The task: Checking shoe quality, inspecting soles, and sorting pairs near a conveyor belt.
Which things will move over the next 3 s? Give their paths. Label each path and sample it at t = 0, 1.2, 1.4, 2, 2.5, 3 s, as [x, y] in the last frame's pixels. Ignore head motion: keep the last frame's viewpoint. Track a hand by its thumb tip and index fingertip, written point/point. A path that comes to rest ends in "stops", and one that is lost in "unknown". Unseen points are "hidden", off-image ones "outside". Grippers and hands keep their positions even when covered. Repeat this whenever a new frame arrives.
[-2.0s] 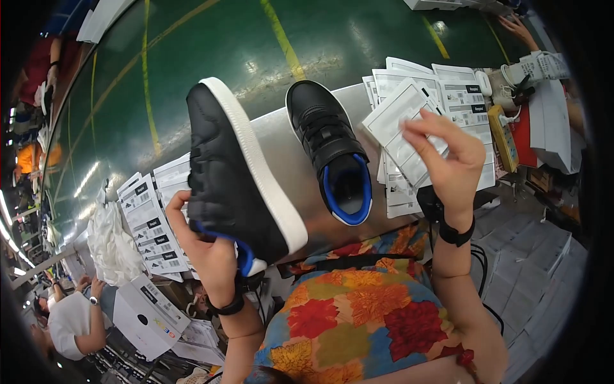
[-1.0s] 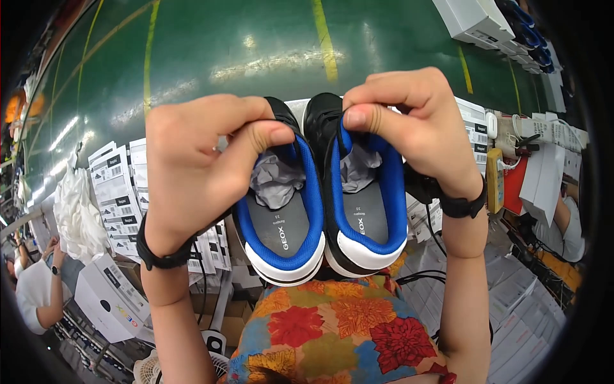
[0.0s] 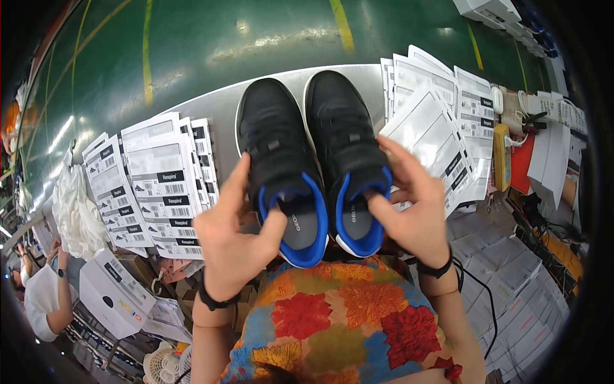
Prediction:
black sneaker with blue lining: [280, 168] outside [202, 25] stops
black sneaker with blue lining: [347, 161] outside outside outside stops
barcode label sticker: hidden hidden hidden [123, 175] [118, 185] [92, 254]
left hand: [270, 208]/[245, 157] [238, 18]/outside [271, 55]/[283, 18] [120, 191]/[112, 194] [104, 195]/[104, 199] [80, 289]/[80, 286]
right hand: [369, 194]/[376, 140] [374, 2]/outside [352, 8]/outside [156, 167]/[141, 156] [127, 156]/[129, 156] [112, 160]/[104, 148]

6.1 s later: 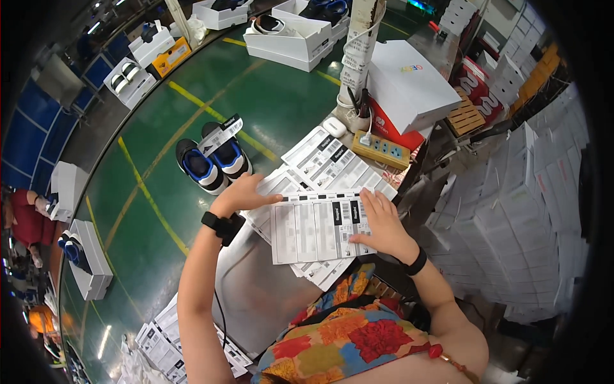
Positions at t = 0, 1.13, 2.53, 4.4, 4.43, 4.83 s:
white label sheet: [321, 228] [291, 239] [231, 261] stops
left hand: [280, 203]/[259, 177] [303, 266]/[290, 263] [230, 237]/[237, 236] [298, 304]/[280, 285] [301, 303]/[279, 284] [292, 305]/[271, 283]
right hand: [351, 237]/[363, 194] [333, 242]/[347, 215] [279, 257]/[270, 228] [296, 287]/[240, 263] [295, 287]/[239, 262] [291, 284]/[223, 271]

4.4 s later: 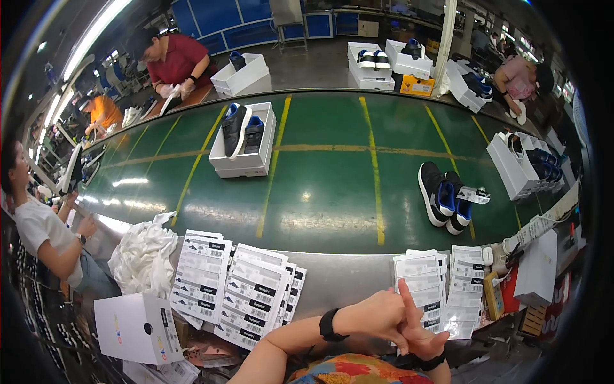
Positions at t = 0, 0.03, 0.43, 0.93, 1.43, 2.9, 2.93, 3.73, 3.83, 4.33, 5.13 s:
left hand: [405, 348]/[403, 326] [406, 348]/[402, 325] [404, 345]/[406, 320] [382, 334]/[402, 325] [380, 324]/[414, 315] [383, 256]/[388, 258] [383, 257]/[388, 258] [381, 259]/[385, 256] [381, 260]/[385, 256] [380, 260]/[384, 256] [384, 255]/[391, 253]
right hand: [455, 334]/[400, 289] [455, 334]/[400, 288] [458, 330]/[396, 286] [462, 330]/[387, 306] [467, 317]/[394, 305] [377, 325]/[391, 296] [377, 325]/[391, 296] [375, 323]/[389, 295] [375, 324]/[389, 295] [372, 327]/[387, 296] [381, 321]/[388, 295]

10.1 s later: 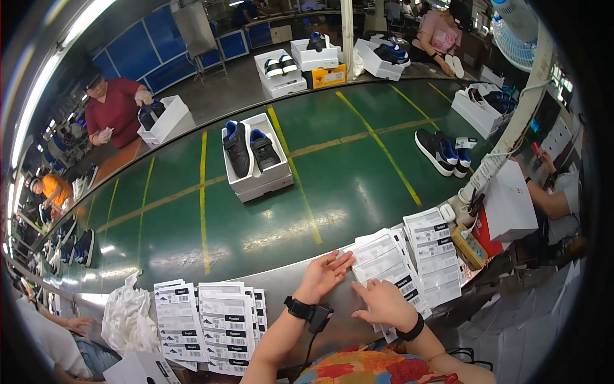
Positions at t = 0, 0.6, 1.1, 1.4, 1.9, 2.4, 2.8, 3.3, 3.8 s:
open white shoebox: [258, 166] [258, 166] [258, 166] [258, 166] [258, 166] [258, 166] [258, 166] [285, 156] [285, 178]
left hand: [333, 254]/[339, 253] [331, 256]/[337, 254] [331, 255]/[338, 254] [331, 255]/[337, 254] [331, 256]/[337, 254] [332, 257]/[336, 254] [333, 255]/[339, 253] [338, 253]/[344, 252] [300, 237]/[300, 237]
right hand: [354, 316]/[357, 285] [352, 316]/[355, 287] [351, 315]/[353, 286] [351, 315]/[353, 285] [351, 315]/[354, 285] [350, 311]/[355, 283] [360, 284]/[352, 257] [313, 172]/[307, 154] [309, 190]/[318, 185]

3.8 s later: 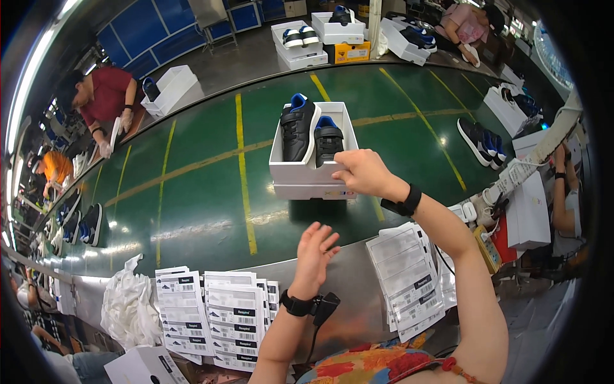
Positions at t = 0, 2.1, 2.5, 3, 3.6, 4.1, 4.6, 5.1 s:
open white shoebox: [314, 161] [392, 162] stops
black sneaker with blue lining: [298, 129] [330, 148] [365, 88] [379, 116] [391, 166] [391, 166] [392, 155] [438, 191]
black sneaker with blue lining: [328, 140] [366, 164] [366, 162] [430, 106] [427, 143] [362, 155] [369, 163] [406, 191]
left hand: [323, 227]/[321, 225] [329, 130]/[319, 109] [305, 102]/[323, 89] [344, 119]/[347, 120] [358, 94]/[364, 114] [337, 146]/[344, 124] [362, 146]/[359, 128] [394, 154]/[392, 146]
right hand: [337, 175]/[347, 170] [361, 155]/[364, 150] [354, 145]/[355, 135] [435, 112]/[437, 94] [439, 120]/[437, 119] [377, 128]/[372, 111] [381, 134]/[379, 125] [418, 149]/[415, 146]

